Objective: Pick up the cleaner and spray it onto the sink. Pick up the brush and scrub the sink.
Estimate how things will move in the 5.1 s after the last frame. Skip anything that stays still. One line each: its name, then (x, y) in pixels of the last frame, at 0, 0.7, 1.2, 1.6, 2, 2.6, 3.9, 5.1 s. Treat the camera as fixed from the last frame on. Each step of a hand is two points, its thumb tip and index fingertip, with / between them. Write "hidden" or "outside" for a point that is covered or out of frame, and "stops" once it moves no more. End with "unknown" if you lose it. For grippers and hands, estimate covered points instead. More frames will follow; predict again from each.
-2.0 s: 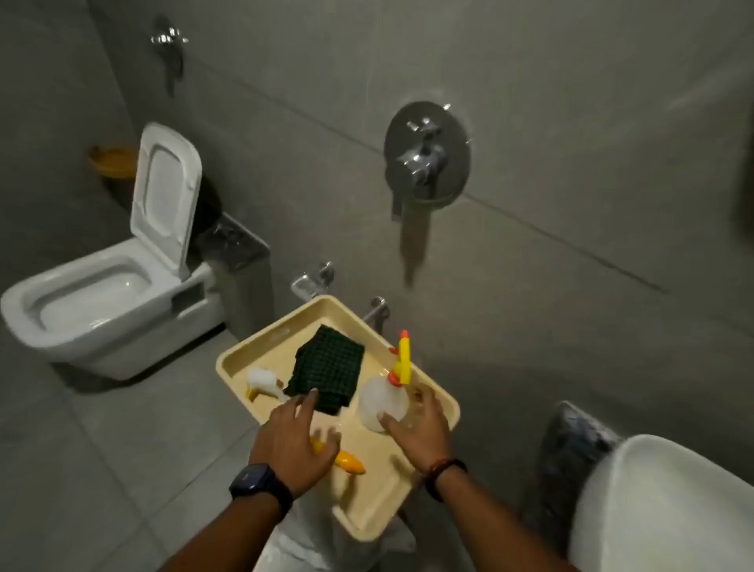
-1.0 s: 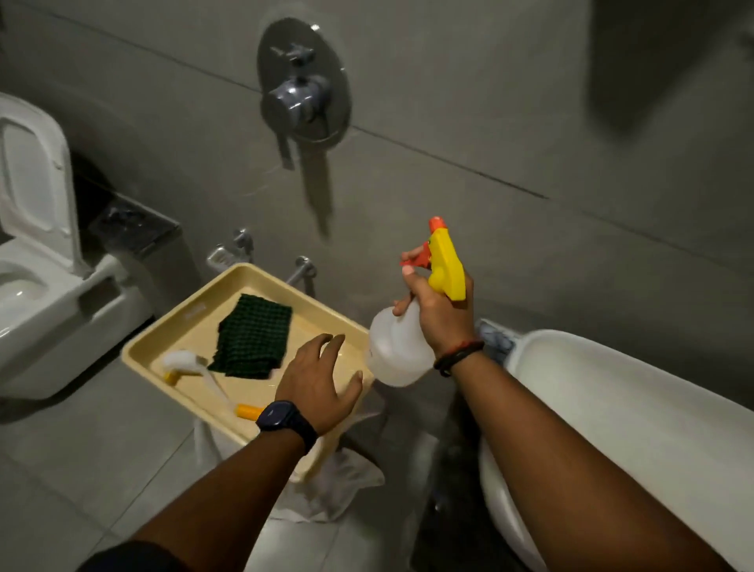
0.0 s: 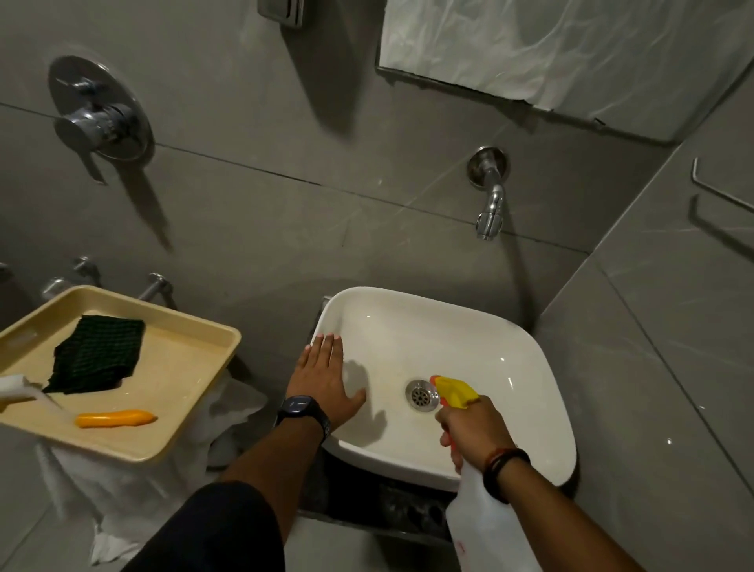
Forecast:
white spray bottle with yellow nozzle: (481, 501) (483, 497) (519, 504) (438, 432) (193, 330) (144, 331) (157, 340) (157, 340)
white scrub brush with orange handle: (67, 414) (67, 414) (67, 414) (67, 414) (67, 414) (67, 414) (442, 383) (499, 415)
left hand: (365, 383)/(335, 331) (367, 380)/(341, 330) (366, 380)/(340, 331) (346, 376)/(326, 338) (122, 369)/(94, 352) (71, 384)/(44, 370) (349, 383)/(317, 330) (359, 373)/(332, 327)
right hand: (447, 415)/(435, 398) (445, 412)/(432, 403) (488, 419)/(477, 418) (405, 349)/(387, 313) (189, 282)/(186, 243) (130, 310)/(167, 298) (448, 386)/(460, 410) (498, 408)/(522, 426)

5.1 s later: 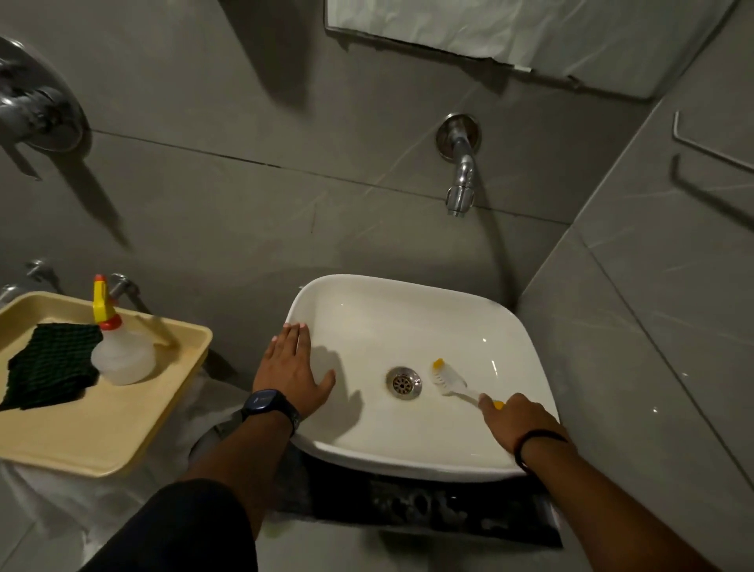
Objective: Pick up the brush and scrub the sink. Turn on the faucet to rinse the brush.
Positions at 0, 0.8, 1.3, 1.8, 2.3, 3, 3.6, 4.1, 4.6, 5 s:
white scrub brush with orange handle: (481, 399) (377, 378) (439, 440) (446, 381) (404, 381) (417, 396) (515, 336) (515, 296) (513, 311) (506, 295)
left hand: (333, 366)/(301, 319) (330, 367)/(307, 320) (334, 371)/(308, 323) (334, 369)/(308, 323) (334, 368)/(308, 324) (334, 371)/(308, 326) (418, 230)/(410, 230) (447, 187)/(466, 197) (470, 185)/(464, 188) (478, 191)/(465, 188)
right hand: (480, 392)/(505, 408) (385, 374)/(413, 389) (446, 425)/(477, 441) (445, 379)/(471, 397) (403, 378)/(430, 397) (415, 390)/(441, 407) (511, 321)/(530, 375) (516, 300)/(529, 345) (518, 309)/(531, 361) (502, 294)/(530, 347)

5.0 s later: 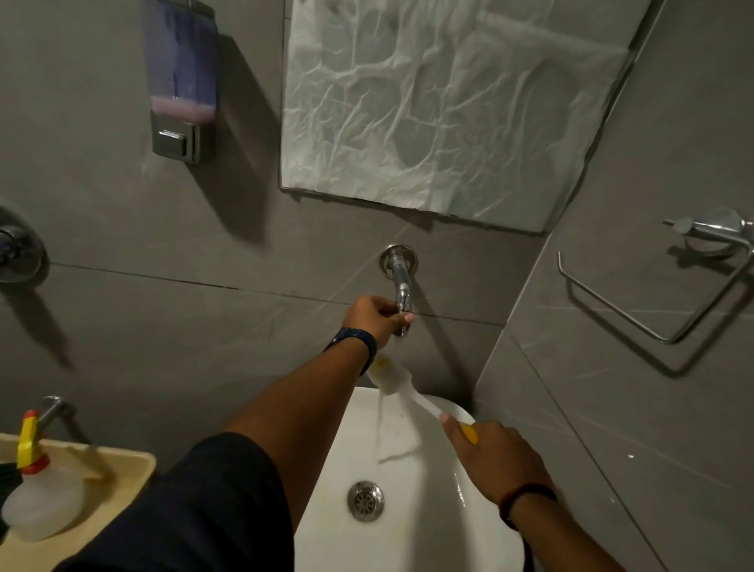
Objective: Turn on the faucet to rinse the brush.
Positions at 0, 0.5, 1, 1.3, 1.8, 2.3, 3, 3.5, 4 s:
white scrub brush with orange handle: (445, 419) (454, 418) (452, 420) (452, 419) (452, 426) (464, 418) (465, 426) (235, 460) outside
left hand: (416, 314)/(405, 311) (416, 314)/(404, 311) (415, 314)/(405, 311) (420, 316)/(401, 314) (416, 316)/(411, 272) (416, 314)/(406, 269) (415, 341)/(401, 281) (139, 440)/(107, 415) outside
right hand: (444, 412)/(475, 464) (457, 405)/(479, 461) (452, 404)/(469, 457) (450, 405)/(474, 457) (453, 422)/(482, 457) (463, 418)/(490, 444) (465, 425)/(489, 461) (240, 475)/(264, 502) outside

